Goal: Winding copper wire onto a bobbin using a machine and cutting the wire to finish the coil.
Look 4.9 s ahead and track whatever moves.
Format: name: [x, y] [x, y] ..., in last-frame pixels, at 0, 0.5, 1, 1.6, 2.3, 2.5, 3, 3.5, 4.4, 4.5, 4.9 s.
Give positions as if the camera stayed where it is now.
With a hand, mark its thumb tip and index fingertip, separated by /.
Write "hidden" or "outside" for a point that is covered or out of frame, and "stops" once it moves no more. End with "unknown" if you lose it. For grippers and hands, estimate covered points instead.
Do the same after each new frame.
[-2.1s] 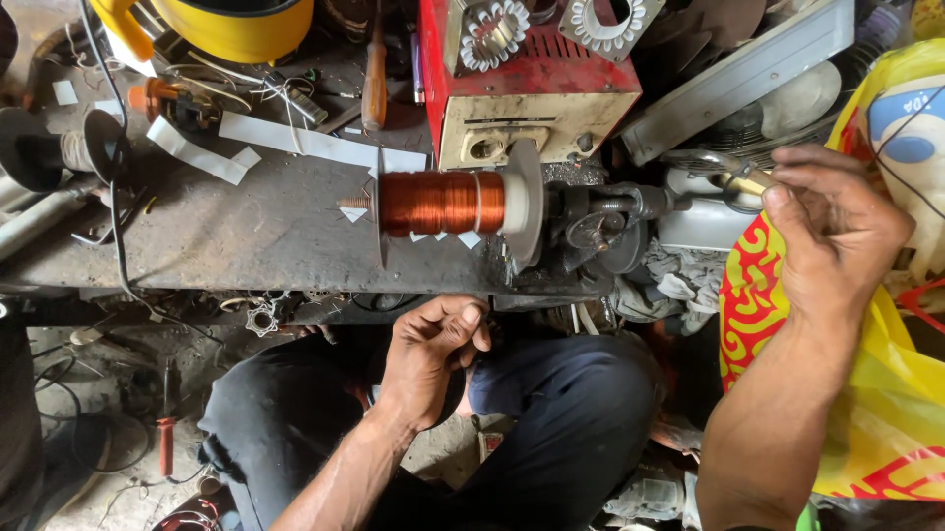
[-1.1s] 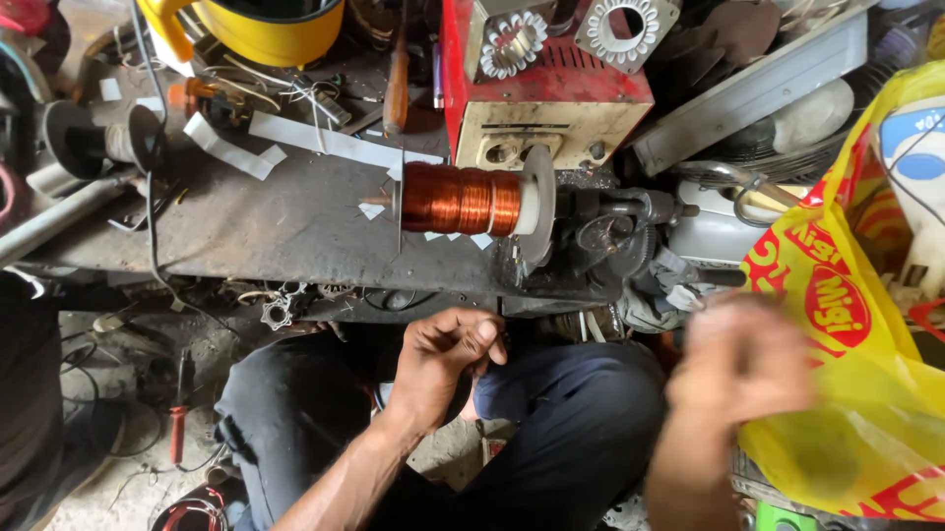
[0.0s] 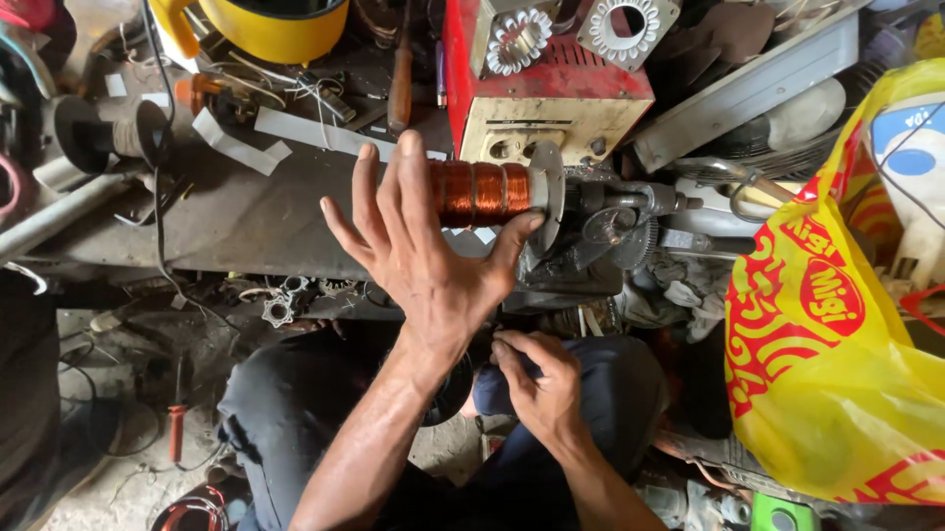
bobbin wound with copper wire: [481, 193] [470, 195] [470, 196] [467, 197] [473, 197] [477, 198] [479, 189] [473, 186] [502, 180] [506, 180] [519, 177]
left hand: [543, 208]/[413, 144] [517, 209]/[430, 149] [539, 207]/[431, 149] [538, 210]/[433, 151] [544, 211]/[439, 149] [539, 201]/[455, 154] [529, 202]/[507, 158] [521, 200]/[507, 161] [516, 176]/[504, 158] [514, 169]/[517, 148] [507, 150]/[494, 149]
right hand: [498, 348]/[498, 336] [484, 199]/[496, 175] [526, 184]/[528, 174] [483, 178]/[494, 182] [515, 163]/[526, 163] [530, 169]/[539, 160] [562, 187]/[564, 172] [531, 169]/[543, 156] [541, 164]/[531, 155] [539, 163]/[526, 150] [556, 170]/[557, 168]

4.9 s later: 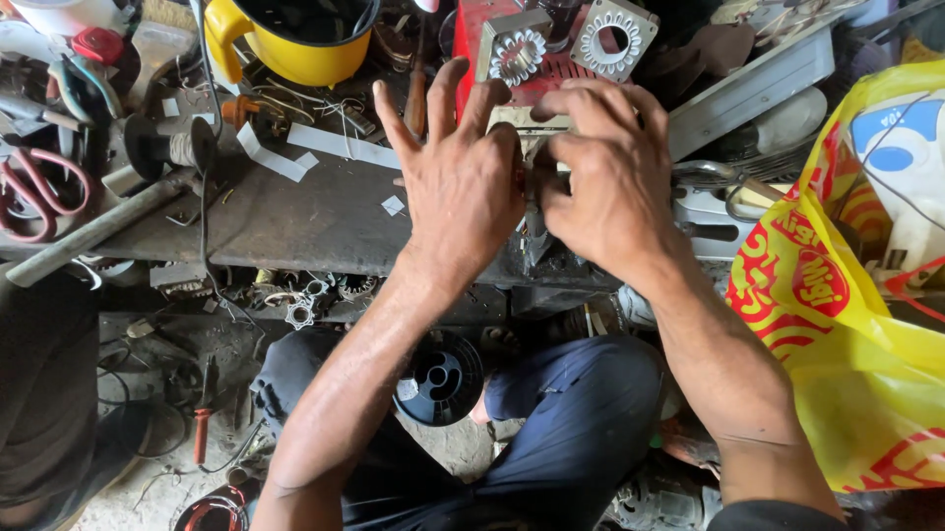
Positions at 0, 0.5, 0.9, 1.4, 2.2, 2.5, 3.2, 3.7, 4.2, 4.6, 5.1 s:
bobbin wound with copper wire: [520, 180] [524, 180] hidden hidden [477, 190] [477, 188] [480, 187] [482, 184] [480, 189] [481, 187] [488, 187]
loose strand of copper wire: hidden hidden hidden hidden hidden hidden [557, 196] [550, 171] [565, 187] [602, 265] hidden
left hand: [509, 158]/[498, 157] [520, 155]/[518, 141] [514, 185]/[513, 192] [520, 181]/[518, 175] [486, 271]/[482, 257] [509, 291]/[491, 256] [518, 260]/[517, 238] [534, 191]/[529, 166] [538, 193]/[537, 168] [539, 205]/[550, 166] [529, 220]/[519, 175]
right hand: [552, 174]/[552, 173] [542, 184]/[535, 176] [535, 168]/[541, 168] [530, 173]/[528, 158] [521, 198]/[530, 178] [540, 177]/[550, 178] [577, 210]/[574, 187] [557, 147]/[560, 144] [581, 186]/[587, 193] [641, 321]/[627, 298] [707, 408]/[700, 361]

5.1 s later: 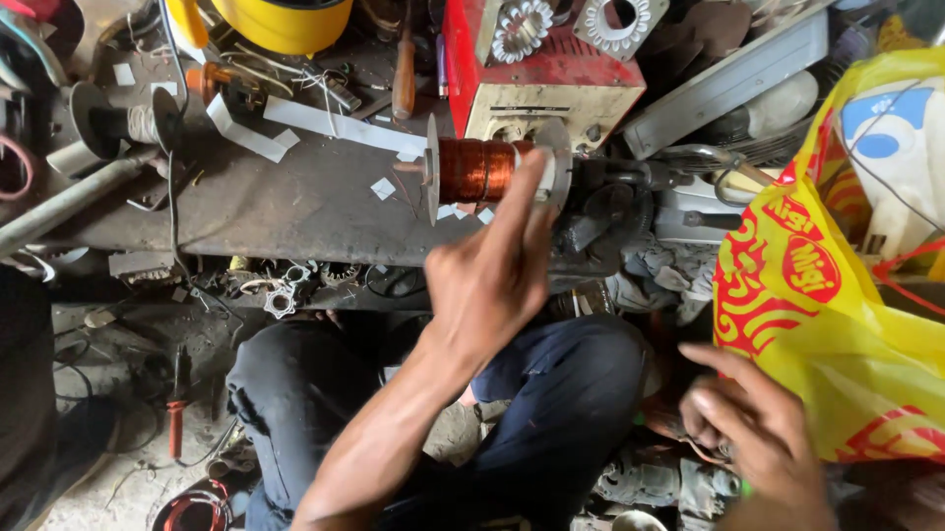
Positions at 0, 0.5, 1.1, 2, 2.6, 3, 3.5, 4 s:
bobbin wound with copper wire: [486, 171] [477, 170] [459, 155] [480, 155] [466, 154] [477, 157] [466, 170] [467, 164]
left hand: [528, 206]/[521, 158] [451, 229]/[445, 121] [439, 166]/[432, 135] [448, 157]/[455, 143] [454, 123]/[450, 111] [466, 139]/[451, 126] [466, 125]/[467, 119] [441, 139]/[438, 128]
right hand: [702, 395]/[695, 348] [537, 216]/[533, 205] [466, 144]/[469, 135] [500, 140]/[479, 117] [482, 144]/[481, 127] [513, 147]/[512, 134] [512, 161]/[507, 146] [508, 177]/[506, 160]

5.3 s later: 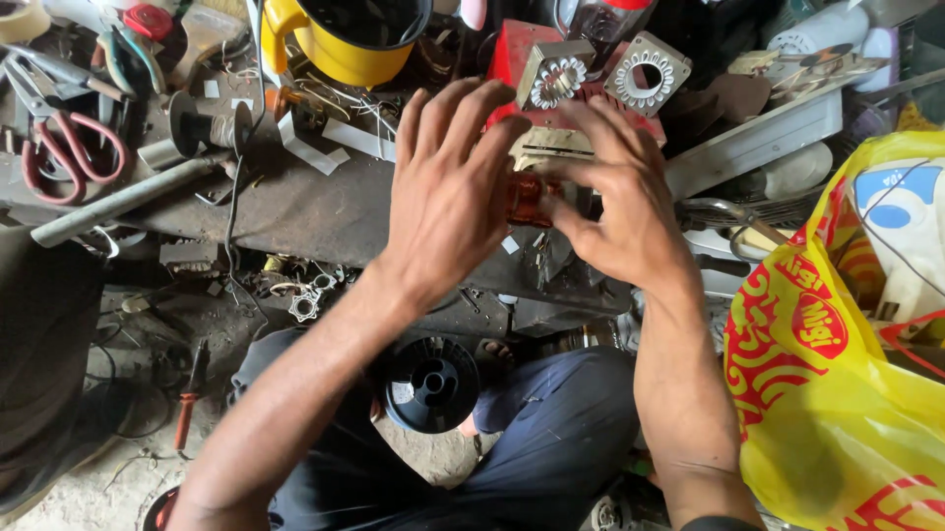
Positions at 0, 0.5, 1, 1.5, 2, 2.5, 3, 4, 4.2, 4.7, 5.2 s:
bobbin wound with copper wire: [524, 199] [532, 201] [541, 191] [540, 205] [526, 200] [511, 195] [505, 194] [486, 193] [479, 192] [483, 194] [487, 195]
left hand: [505, 176]/[517, 134] [535, 211]/[534, 189] [534, 173]/[521, 175] [536, 218]/[542, 193] [542, 161]/[535, 163] [492, 222]/[489, 154] [493, 196]/[488, 181] [462, 235]/[451, 160] [460, 234]/[433, 151] [468, 231]/[444, 166] [466, 234]/[463, 168]
right hand: [550, 205]/[537, 174] [545, 193]/[550, 190] [550, 212]/[548, 204] [543, 189]/[554, 171] [532, 218]/[543, 213] [545, 197]/[556, 203] [519, 202]/[511, 174] [497, 205]/[491, 190] [496, 194]/[492, 187] [499, 190]/[493, 179] [508, 182]/[509, 179]

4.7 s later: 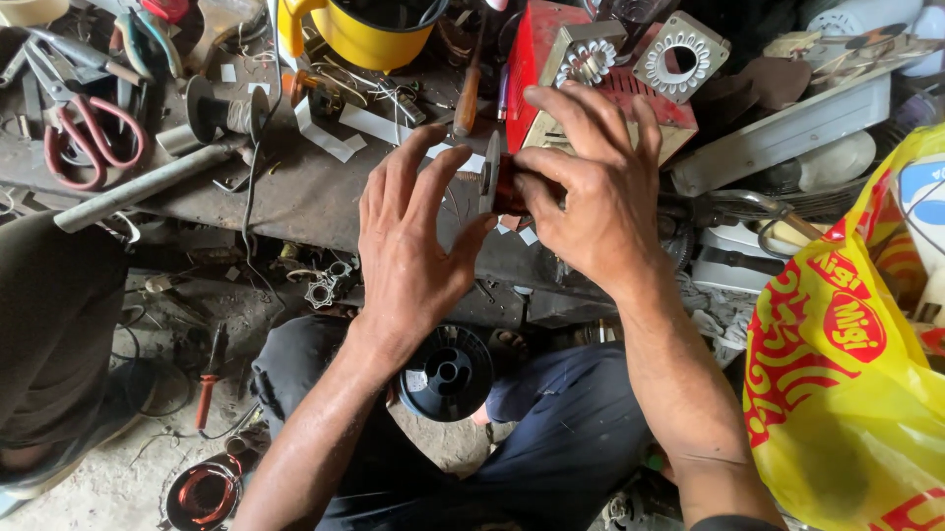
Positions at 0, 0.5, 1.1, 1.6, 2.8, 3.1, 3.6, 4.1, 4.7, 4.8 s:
bobbin wound with copper wire: [506, 183] [511, 185] [551, 196] [544, 192] [553, 201] [554, 198] [544, 195] [555, 198] [549, 190] [549, 192]
left hand: [490, 222]/[468, 154] [488, 225]/[488, 156] [524, 186]/[509, 175] [526, 185]/[514, 172] [539, 189]/[534, 170] [533, 186]/[530, 170] [530, 178]/[517, 171] [543, 183]/[538, 155] [539, 181]/[533, 165] [536, 165]/[529, 152]
right hand: [523, 179]/[518, 167] [533, 170]/[534, 168] [571, 199]/[568, 171] [580, 167]/[564, 167] [552, 179]/[539, 157] [551, 183]/[533, 161] [562, 197]/[559, 185] [560, 196]/[562, 180] [557, 171]/[560, 178] [556, 188]/[562, 193]

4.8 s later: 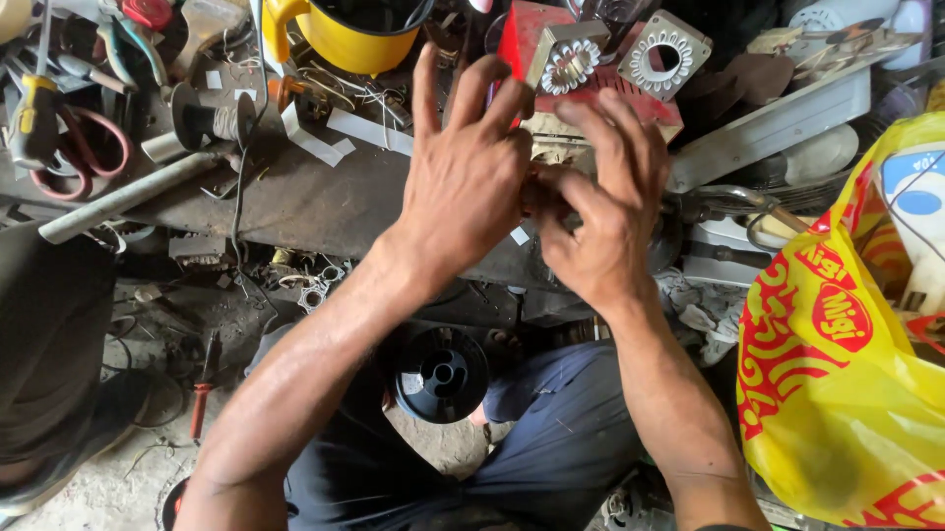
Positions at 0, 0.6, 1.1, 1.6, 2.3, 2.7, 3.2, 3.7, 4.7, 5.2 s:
bobbin wound with copper wire: [533, 192] [510, 190] [495, 183] [519, 189] [534, 187] [523, 190] [545, 179] [545, 180] [544, 181] [540, 186]
left hand: [520, 167]/[512, 154] [498, 239]/[485, 152] [477, 202]/[477, 190] [490, 178]/[510, 149] [509, 183]/[503, 175] [509, 188]/[512, 179] [521, 163]/[509, 137] [512, 203]/[517, 190] [524, 199]/[522, 167] [530, 135]/[523, 111]
right hand: [539, 188]/[545, 193] [531, 175]/[550, 191] [507, 193]/[508, 185] [541, 180]/[542, 192] [536, 182]/[525, 177] [528, 170]/[526, 180] [507, 210]/[515, 200] [515, 171]/[530, 154] [532, 161]/[534, 155] [518, 204]/[536, 187]

